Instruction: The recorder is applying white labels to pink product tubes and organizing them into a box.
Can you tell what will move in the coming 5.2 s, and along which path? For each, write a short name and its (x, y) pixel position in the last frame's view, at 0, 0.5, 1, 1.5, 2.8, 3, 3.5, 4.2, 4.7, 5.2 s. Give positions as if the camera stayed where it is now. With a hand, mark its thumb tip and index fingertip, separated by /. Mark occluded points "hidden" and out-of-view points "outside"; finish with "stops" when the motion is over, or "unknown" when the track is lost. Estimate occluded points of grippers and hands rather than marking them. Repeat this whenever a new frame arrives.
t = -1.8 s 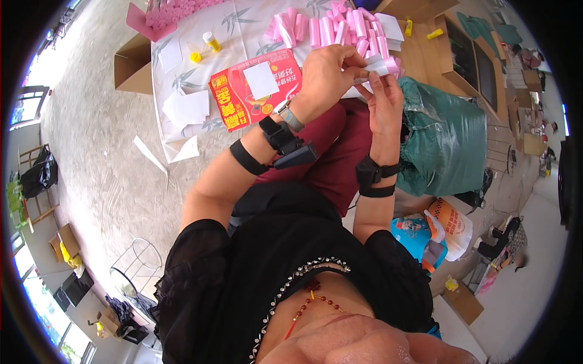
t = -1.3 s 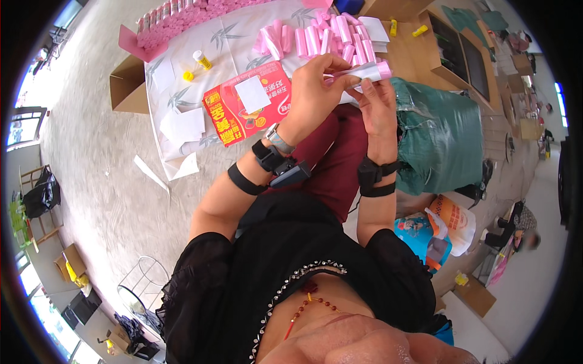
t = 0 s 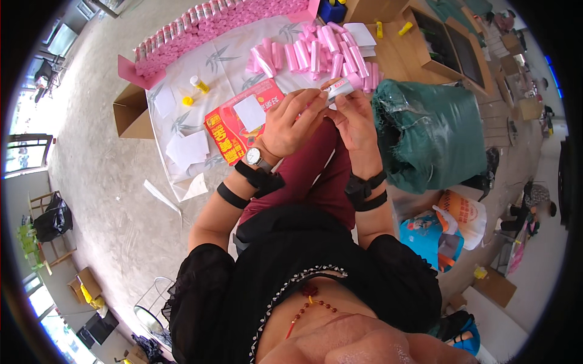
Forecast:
pink tube with white label: (339, 88) (334, 94) (332, 96) (315, 95) (126, 51) (131, 55) stops
left hand: (320, 111)/(324, 95) (315, 110)/(322, 102) (314, 113)/(315, 102) (301, 114)/(288, 105) (130, 57)/(126, 55) (132, 58)/(128, 55) (135, 78)/(134, 72) (144, 80)/(144, 77) (148, 76)/(147, 74) (257, 72)/(256, 66)
right hand: (339, 96)/(333, 82) (343, 86)/(328, 86) (352, 84)/(328, 85) (318, 102)/(325, 68) (285, 121)/(283, 109) (286, 120)/(283, 109) (287, 117)/(285, 107) stops

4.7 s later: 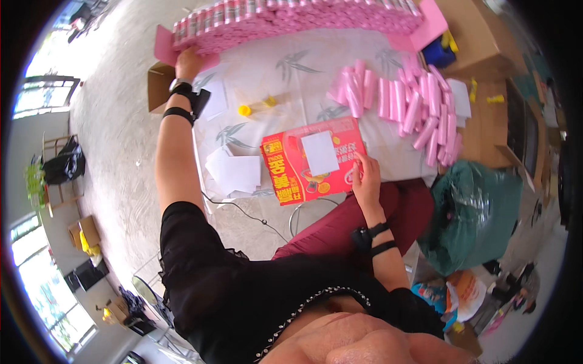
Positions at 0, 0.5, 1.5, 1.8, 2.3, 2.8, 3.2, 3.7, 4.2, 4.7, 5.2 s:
pink tube: hidden hidden (417, 165) (387, 184) (335, 196) (337, 206) (333, 198) (325, 177) (323, 153) (322, 153) (329, 150)
left hand: (201, 53)/(200, 50) (351, 118)/(352, 109) (393, 177)/(392, 169) (355, 208)/(354, 187) (335, 213)/(329, 195) (333, 217)/(329, 201) (330, 209)/(325, 192) (320, 184)/(321, 174) (317, 162)/(315, 153) (322, 176)/(319, 159) (324, 165)/(327, 155)
right hand: (357, 165)/(357, 154) (359, 165)/(360, 155) (406, 181)/(402, 167) (373, 203)/(370, 185) (342, 202)/(342, 192) (338, 212)/(333, 196) (336, 204)/(335, 194) (332, 187)/(333, 173) (339, 156)/(330, 147) stops

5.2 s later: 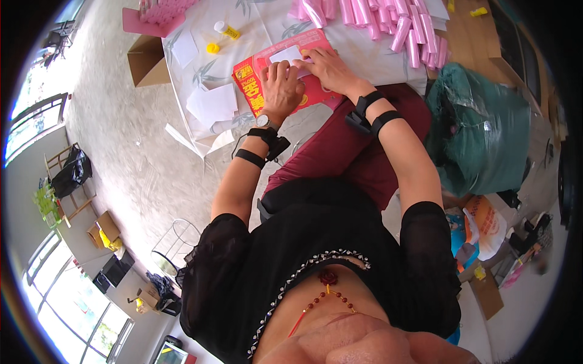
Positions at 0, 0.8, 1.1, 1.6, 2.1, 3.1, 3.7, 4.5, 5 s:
pink tube: (299, 66) (296, 66) (296, 66) (295, 67) (295, 67) (287, 69) (291, 69) (291, 60) (293, 58)
left hand: (297, 81)/(297, 69) (291, 74)/(285, 72) (290, 71)/(282, 65) (290, 70)/(283, 67) (290, 70)/(283, 66) (268, 73)/(269, 63) (297, 87)/(297, 64) (293, 73)/(292, 58) (293, 71)/(294, 61)
right hand: (315, 70)/(297, 62) (312, 62)/(302, 56) (314, 61)/(301, 56) (313, 63)/(301, 55) (313, 61)/(300, 54) (294, 56)/(299, 54) (299, 58)/(304, 56) stops

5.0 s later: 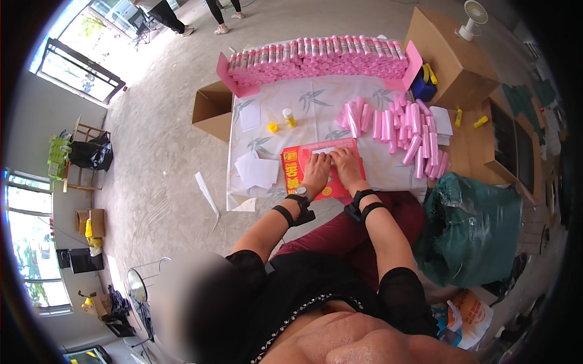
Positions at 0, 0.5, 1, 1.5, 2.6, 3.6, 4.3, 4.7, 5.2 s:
pink tube: (328, 157) (326, 154) (313, 143) (299, 135) (411, 176) (413, 184) (412, 178) stops
white-backed printed label: (324, 151) (330, 152) (323, 145) (311, 139) (411, 168) (415, 179) (410, 166) stops
left hand: (325, 167)/(328, 159) (325, 164)/(328, 158) (319, 150)/(317, 142) (301, 143)/(303, 137) (396, 190)/(421, 176) (398, 189)/(418, 181) (398, 188)/(417, 176) (398, 193)/(419, 176) (393, 187)/(416, 175)
right hand: (333, 161)/(330, 154) (333, 172)/(335, 161) (324, 176)/(330, 160) (325, 166)/(329, 153) (405, 186)/(415, 168) (409, 191)/(415, 175) (408, 181)/(410, 177) (409, 183)/(413, 175) (408, 184)/(415, 170)

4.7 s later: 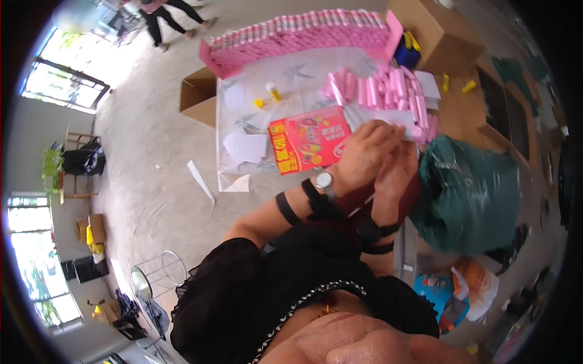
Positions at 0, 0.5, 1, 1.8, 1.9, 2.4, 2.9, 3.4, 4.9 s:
white-backed printed label: (394, 120) (396, 123) (398, 132) (404, 133) (404, 133) (405, 132) (398, 130) (396, 128) (391, 126)
left hand: (386, 149)/(404, 128) (379, 142)/(401, 127) (380, 141)/(397, 132) (385, 141)/(403, 130) (384, 141)/(403, 131) (385, 139)/(404, 128) (384, 136)/(393, 125) (387, 137)/(387, 128) (382, 126)/(375, 114)
right hand: (396, 139)/(400, 131) (395, 139)/(400, 125) (396, 144)/(399, 132) (402, 143)/(403, 129) (402, 143)/(402, 129) (402, 140)/(402, 130) (395, 138)/(395, 129) (395, 133)/(394, 127) (392, 130)/(389, 126)

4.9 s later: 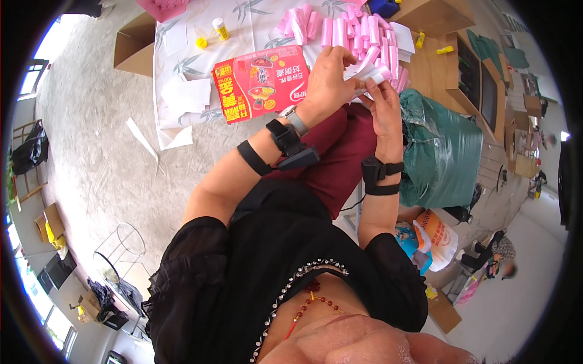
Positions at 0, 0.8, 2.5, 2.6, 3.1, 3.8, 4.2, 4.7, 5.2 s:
pink tube: (366, 80) (373, 81) (365, 105) (363, 105) (354, 111) (352, 113) (354, 113) (354, 113) (348, 108)
white-backed printed label: (368, 76) (377, 80) (366, 105) (364, 105) (356, 112) (355, 114) (356, 114) (357, 115) (352, 109)
left hand: (358, 75)/(352, 61) (362, 85)/(363, 76) (355, 109)/(359, 88) (355, 113)/(360, 92) (348, 115)/(353, 100) (345, 116)/(351, 102) (345, 117)/(352, 104) (346, 115)/(355, 105) (335, 113)/(347, 100)
right hand: (369, 80)/(365, 75) (374, 85)/(370, 76) (368, 120)/(376, 98) (369, 122)/(377, 101) (360, 127)/(364, 107) (360, 127)/(365, 112) (359, 127)/(366, 113) (361, 126)/(367, 113) (358, 121)/(361, 97)

